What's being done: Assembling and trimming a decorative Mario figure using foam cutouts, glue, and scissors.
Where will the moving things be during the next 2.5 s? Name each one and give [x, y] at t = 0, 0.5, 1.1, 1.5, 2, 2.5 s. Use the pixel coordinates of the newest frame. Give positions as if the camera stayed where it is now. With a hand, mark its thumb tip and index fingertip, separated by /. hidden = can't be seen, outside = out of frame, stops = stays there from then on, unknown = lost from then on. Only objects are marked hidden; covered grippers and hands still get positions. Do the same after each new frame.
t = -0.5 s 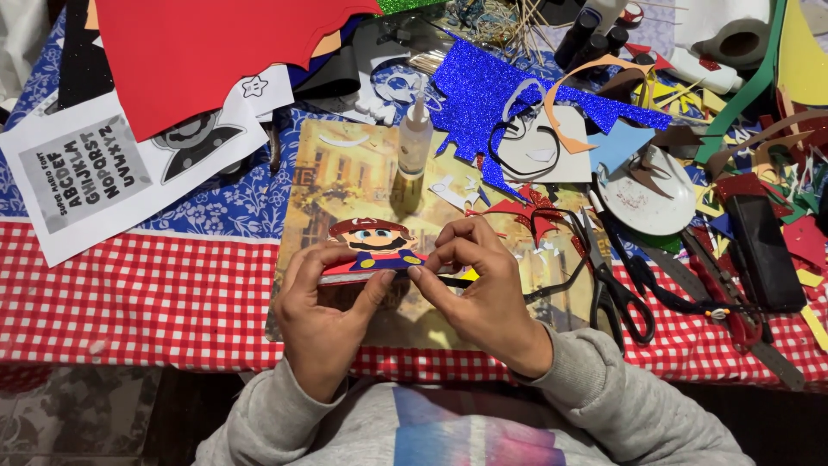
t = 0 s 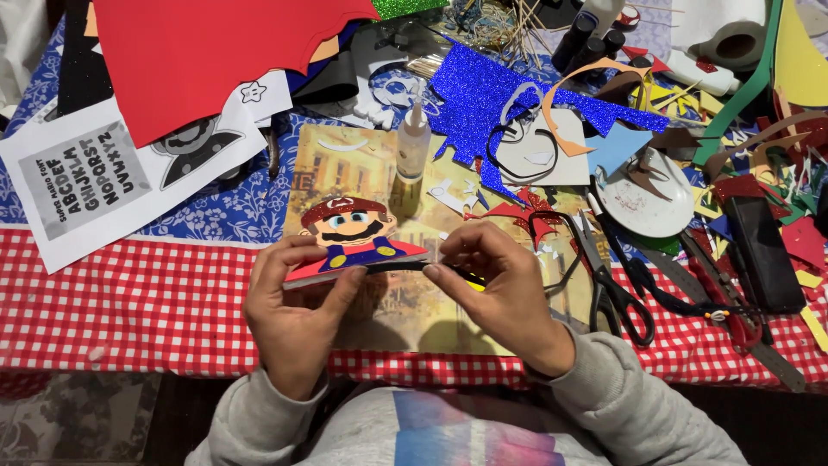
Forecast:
foam Mario figure: [352, 241] [348, 248] [358, 252] [367, 257] [381, 261] [387, 260]
thin black foam strip: [463, 274] [435, 264] [466, 270] [465, 286] [530, 250] [517, 261]
left hand: [358, 271]/[323, 253] [353, 278]/[319, 258] [347, 284]/[324, 263] [341, 305]/[323, 267] [357, 326]/[334, 281] [353, 333]/[332, 282]
right hand: [431, 273]/[444, 253] [446, 269]/[454, 255] [435, 280]/[431, 267] [436, 304]/[437, 289] [439, 299]/[434, 285] [444, 307]/[444, 299]

